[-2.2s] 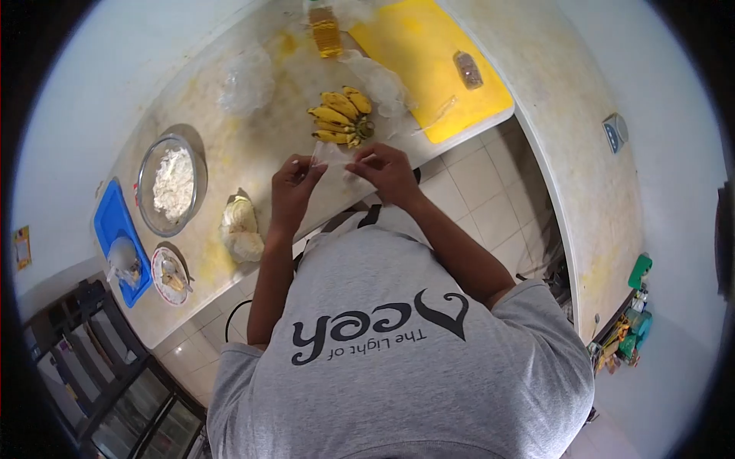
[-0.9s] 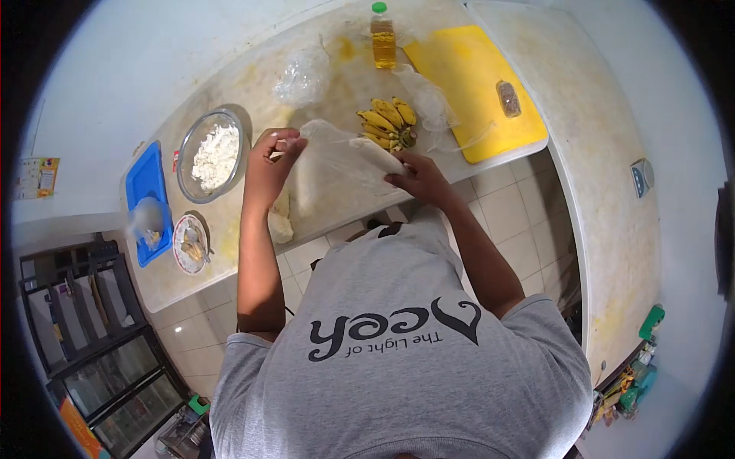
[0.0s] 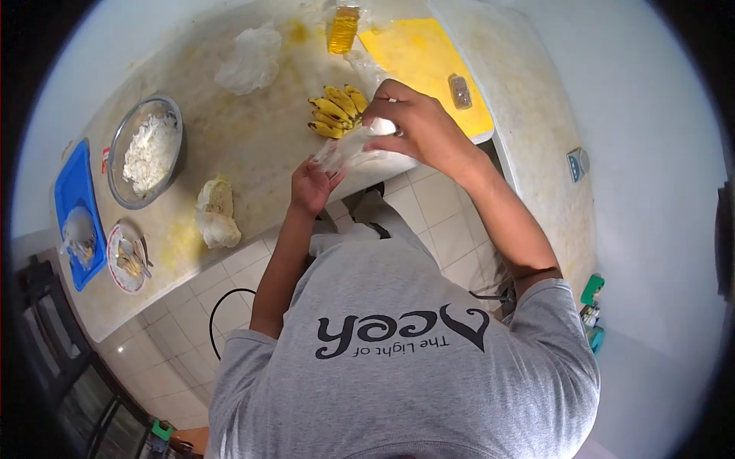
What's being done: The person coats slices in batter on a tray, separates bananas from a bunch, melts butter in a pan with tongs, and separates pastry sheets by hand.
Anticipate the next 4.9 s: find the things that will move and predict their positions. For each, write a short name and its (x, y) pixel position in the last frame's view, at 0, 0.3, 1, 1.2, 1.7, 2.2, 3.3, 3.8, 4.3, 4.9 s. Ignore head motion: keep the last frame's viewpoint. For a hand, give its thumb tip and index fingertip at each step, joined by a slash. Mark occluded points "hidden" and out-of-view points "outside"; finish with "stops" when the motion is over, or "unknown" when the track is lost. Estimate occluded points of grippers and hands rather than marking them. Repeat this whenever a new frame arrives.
clear plastic bag: (345, 149) (348, 132) (376, 133) (364, 134) (370, 115) (370, 131) (362, 152) (374, 149) (373, 111) (389, 102)
roll of white pastry sheets: (370, 132) (346, 133) (356, 130) (362, 127) (376, 112) (379, 125) (357, 149) (327, 144) (312, 133) (327, 98)
left hand: (312, 157)/(324, 150) (306, 144)/(323, 129) (327, 129)/(309, 116) (351, 124)/(330, 110) (379, 117)/(346, 110) (353, 134)/(364, 125) (319, 148)/(327, 146) (296, 141)/(301, 139) (270, 129)/(277, 126) (303, 98)/(311, 96)
right hand: (376, 144)/(373, 122) (380, 119)/(378, 109) (411, 134)/(417, 106) (385, 149)/(379, 125) (404, 122)/(399, 120) (413, 128)/(407, 122) (384, 133)/(386, 142) (399, 134)/(392, 128) (385, 109)/(381, 84) (348, 101)/(350, 110)

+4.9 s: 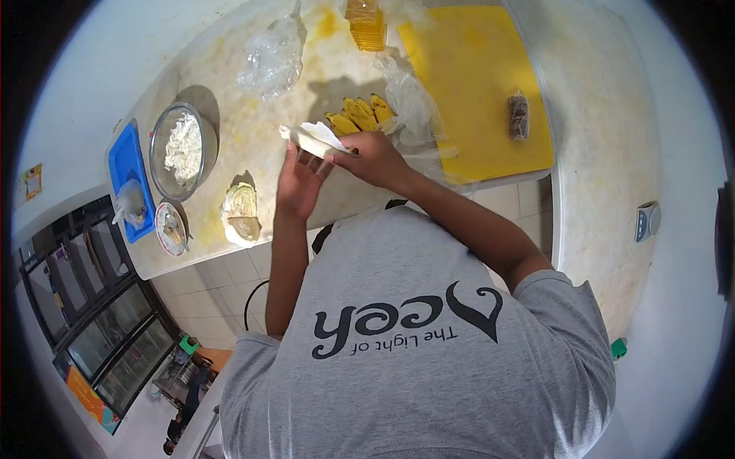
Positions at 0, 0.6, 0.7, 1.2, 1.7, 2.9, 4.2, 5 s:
clear plastic bag: (396, 135) (396, 135) (396, 135) (396, 135) (396, 135) (396, 135) (378, 152) (386, 210)
roll of white pastry sheets: (316, 142) (320, 166) (320, 169) (319, 170) (317, 173) (335, 198) (317, 205) (347, 234)
single thin white pastry sheet: hidden (325, 145) (323, 147) (327, 151) (321, 145) (474, 76) stops
left hand: (289, 143)/(306, 131) (298, 145)/(320, 131) (296, 145)/(319, 131) (288, 147)/(313, 125) (296, 145)/(320, 128) (319, 176)/(329, 169) (302, 190)/(314, 179) (361, 233)/(375, 216)
right hand: (330, 155)/(340, 157) (326, 146)/(341, 152) (323, 147)/(340, 152) (325, 137)/(345, 144) (325, 128)/(332, 129) (499, 59)/(500, 60) (364, 180)/(372, 169) (399, 216)/(394, 197)

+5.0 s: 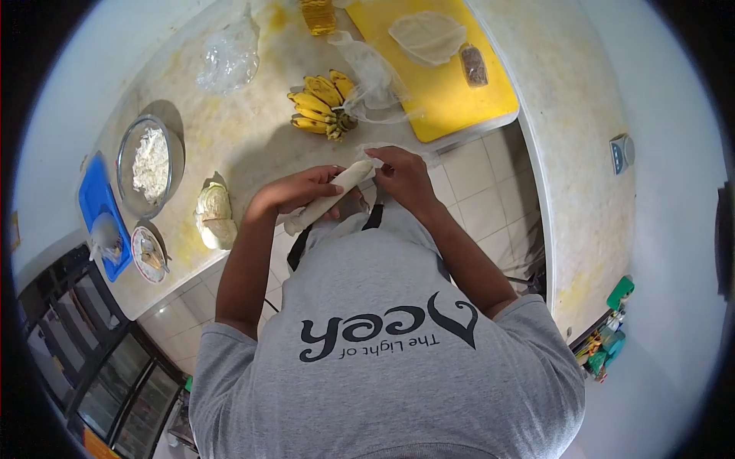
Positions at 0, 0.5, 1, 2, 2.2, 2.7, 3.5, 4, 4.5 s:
clear plastic bag: (365, 166) (358, 150) (346, 166) (377, 153) (383, 144) (342, 73) (277, 114) (277, 139) (277, 139)
roll of white pastry sheets: (330, 196) (320, 196) (318, 191) (374, 173) (379, 169) (349, 133) (281, 144) (280, 158) (280, 158)
single thin white pastry sheet: (427, 37) (427, 37) (427, 37) (427, 37) (427, 37) (427, 37) (432, 21) (422, 204) (469, 374)
left hand: (344, 189)/(355, 175) (340, 173)/(345, 154) (338, 162)/(341, 172) (364, 134)/(370, 152) (366, 108)/(370, 136) (349, 120)/(349, 120) (285, 146)/(269, 141) (375, 142)/(415, 150) (475, 369)/(479, 361)
right hand: (380, 170)/(370, 151) (354, 181)/(336, 162) (355, 179)/(334, 149) (396, 136)/(385, 144) (400, 123)/(388, 133) (388, 19)/(367, 25) (436, 16)/(438, 10) (478, 209)/(483, 191) (488, 390)/(487, 384)

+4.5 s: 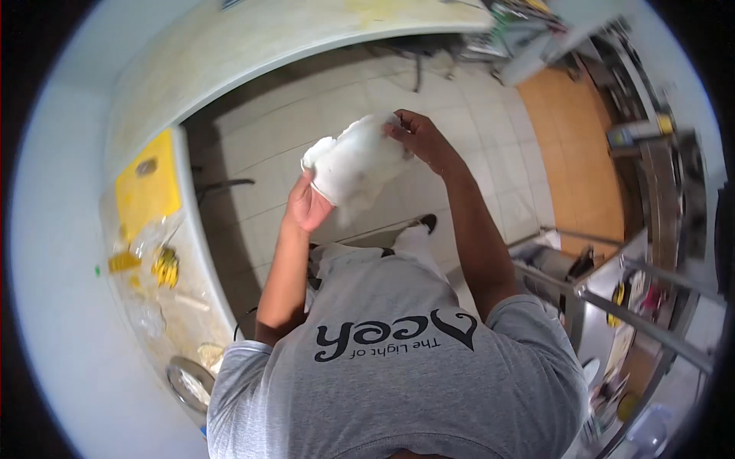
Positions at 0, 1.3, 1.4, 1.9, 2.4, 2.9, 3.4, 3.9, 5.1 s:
single thin white pastry sheet: (356, 164) (628, 147) (634, 151) (659, 171) (670, 194) (666, 237) (660, 287) (652, 325) (641, 366)
left hand: (300, 168)/(331, 151) (636, 125)/(633, 126) (644, 132)/(641, 131) (664, 154)/(662, 151) (671, 180)/(668, 185) (678, 242)/(678, 248) (674, 291)/(671, 298) (659, 333)/(656, 339) (649, 370)/(644, 377)
right hand: (384, 128)/(381, 130) (639, 168)/(637, 168) (642, 172)/(640, 172) (665, 191)/(662, 186) (680, 206)/(678, 204) (661, 241)/(658, 242) (659, 281)/(654, 284) (656, 315)/(649, 320) (631, 344)/(629, 349)

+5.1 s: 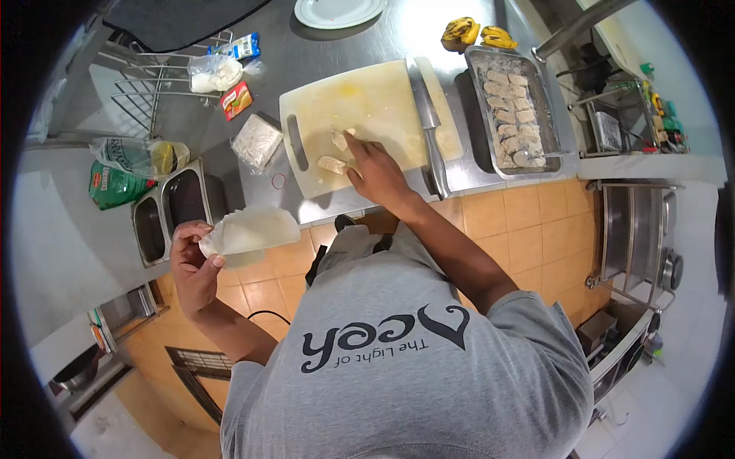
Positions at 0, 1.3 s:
single thin white pastry sheet: (252, 232) (295, 217)
small pale tempeh slice: (341, 140) (325, 157)
left hand: (223, 260)/(204, 231) (268, 229)/(272, 197)
right hand: (353, 169)/(354, 131) (304, 233)/(294, 197)

